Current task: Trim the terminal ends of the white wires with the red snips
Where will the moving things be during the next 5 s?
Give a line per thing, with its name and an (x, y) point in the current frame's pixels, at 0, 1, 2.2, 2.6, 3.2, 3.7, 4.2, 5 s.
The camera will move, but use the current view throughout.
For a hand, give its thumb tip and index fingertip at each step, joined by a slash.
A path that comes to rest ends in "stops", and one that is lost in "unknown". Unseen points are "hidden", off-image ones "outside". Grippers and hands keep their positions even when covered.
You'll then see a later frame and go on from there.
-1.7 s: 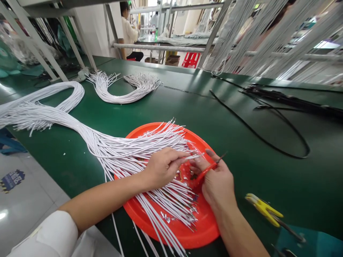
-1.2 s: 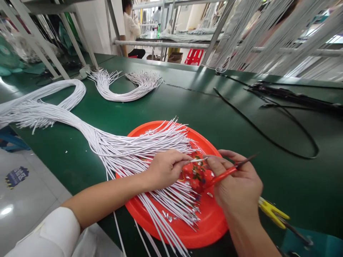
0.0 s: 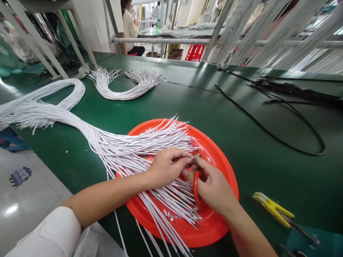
red snips: (197, 178) (207, 173) (194, 179) (200, 178) (209, 172) (209, 173) (215, 169) (206, 169)
left hand: (189, 160)/(194, 161) (186, 162)/(191, 166) (187, 161)/(193, 164) (185, 156)/(189, 156) (188, 161)/(191, 163) (188, 162)/(191, 166) (190, 162)/(191, 166) (186, 159)/(187, 167)
right hand: (182, 171)/(185, 167) (198, 163)/(198, 160) (182, 171)/(190, 174) (185, 167)/(189, 164) (195, 161)/(202, 160) (197, 162)/(203, 162) (200, 156)/(206, 155) (196, 160)/(200, 158)

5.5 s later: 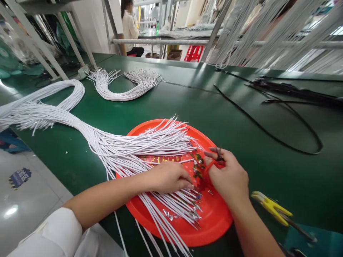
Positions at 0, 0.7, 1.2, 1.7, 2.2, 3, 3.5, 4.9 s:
red snips: (213, 163) (218, 170) (216, 170) (214, 170) (217, 171) (211, 170) (209, 171) (216, 171)
left hand: (192, 188)/(193, 188) (193, 167)/(194, 166) (188, 161)/(192, 164) (189, 161)/(192, 164) (188, 160)/(192, 161) (185, 163)/(191, 166) (186, 162)/(190, 167) (188, 160)/(191, 165)
right hand: (206, 158)/(208, 151) (199, 157)/(208, 154) (198, 157)/(207, 154) (197, 158)/(206, 158) (199, 158)/(211, 161) (198, 160)/(204, 161) (196, 160)/(204, 162) (199, 157)/(209, 158)

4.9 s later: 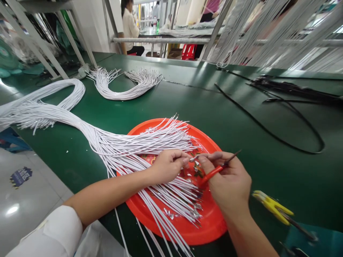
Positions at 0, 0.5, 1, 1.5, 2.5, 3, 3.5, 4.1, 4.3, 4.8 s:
red snips: (217, 170) (207, 170) (197, 178) (196, 178) (218, 166) (212, 181) (219, 180) (213, 170) (217, 164) (219, 170)
white wire: hidden hidden hidden hidden hidden hidden (199, 177) (191, 156) (192, 156) (194, 159)
left hand: (189, 159)/(192, 164) (188, 156)/(191, 162) (189, 158)/(195, 160) (186, 160)/(194, 164) (186, 162)/(190, 168) (188, 173)/(194, 178) (192, 172)/(200, 178) (188, 157)/(189, 158) (188, 157)/(190, 157) (189, 160)/(192, 160)
right hand: (200, 156)/(210, 157) (196, 160)/(201, 160) (185, 170)/(189, 170) (184, 170)/(188, 171) (205, 174)/(195, 167) (194, 174)/(204, 176) (195, 176)/(211, 172) (194, 162)/(205, 159) (203, 157)/(211, 158) (201, 157)/(210, 154)

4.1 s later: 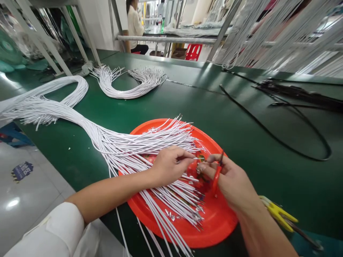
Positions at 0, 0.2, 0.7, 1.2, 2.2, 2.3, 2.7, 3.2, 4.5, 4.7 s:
red snips: (218, 173) (221, 167) (224, 173) (223, 174) (222, 167) (219, 168) (215, 168) (216, 168) (207, 175) (215, 174)
white wire: hidden hidden hidden hidden hidden (191, 184) (186, 154) (188, 158) (192, 163) (194, 162)
left hand: (192, 159)/(193, 160) (192, 159)/(194, 159) (193, 162)/(196, 162) (198, 164)/(198, 165) (182, 180)/(185, 185) (185, 181)/(188, 183) (181, 158)/(183, 159) (177, 158)/(177, 158) (187, 164)/(191, 168) (189, 162)/(193, 164)
right hand: (198, 164)/(209, 161) (206, 159)/(215, 160) (205, 159)/(214, 157) (205, 160)/(213, 160) (207, 156)/(216, 156) (204, 157)/(212, 156) (200, 158)/(208, 157) (202, 157)/(209, 156) (196, 162)/(202, 161) (199, 160)/(210, 162)

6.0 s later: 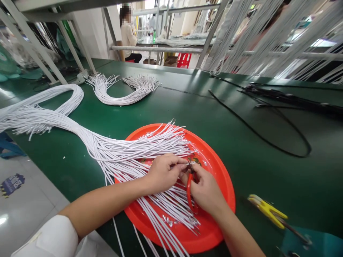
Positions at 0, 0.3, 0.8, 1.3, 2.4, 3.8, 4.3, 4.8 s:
red snips: (190, 184) (190, 184) (189, 184) (194, 182) (208, 173) (208, 174) (201, 175) (208, 176)
right hand: (179, 172)/(181, 173) (181, 172)/(184, 175) (182, 173)/(185, 176) (183, 169)/(188, 170) (194, 163)/(199, 163) (192, 164)/(203, 169) (192, 166)/(198, 168) (192, 163)/(201, 162)

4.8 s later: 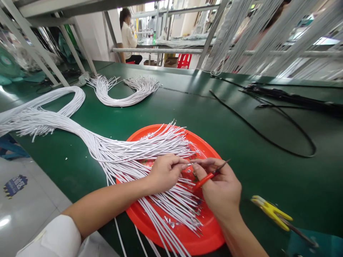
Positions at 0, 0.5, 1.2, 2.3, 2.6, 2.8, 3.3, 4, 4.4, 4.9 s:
red snips: (210, 176) (206, 179) (213, 174) (205, 171) (200, 178) (191, 181) (189, 182) (189, 181) (188, 181) (195, 180)
left hand: (185, 164)/(190, 166) (184, 167)/(187, 175) (186, 167)/(189, 168) (184, 166)/(188, 172) (182, 162)/(187, 160) (182, 162)/(187, 161) (184, 165)/(189, 167) (181, 163)/(188, 165) (180, 161)/(188, 164) (181, 161)/(187, 161)
right hand: (194, 164)/(203, 162) (197, 168)/(196, 164) (198, 160)/(203, 161) (194, 162)/(199, 163) (190, 167)/(195, 169) (183, 172)/(186, 172) (182, 173)/(184, 172) (183, 170)/(183, 170) (182, 170)/(183, 170) (185, 166)/(189, 166)

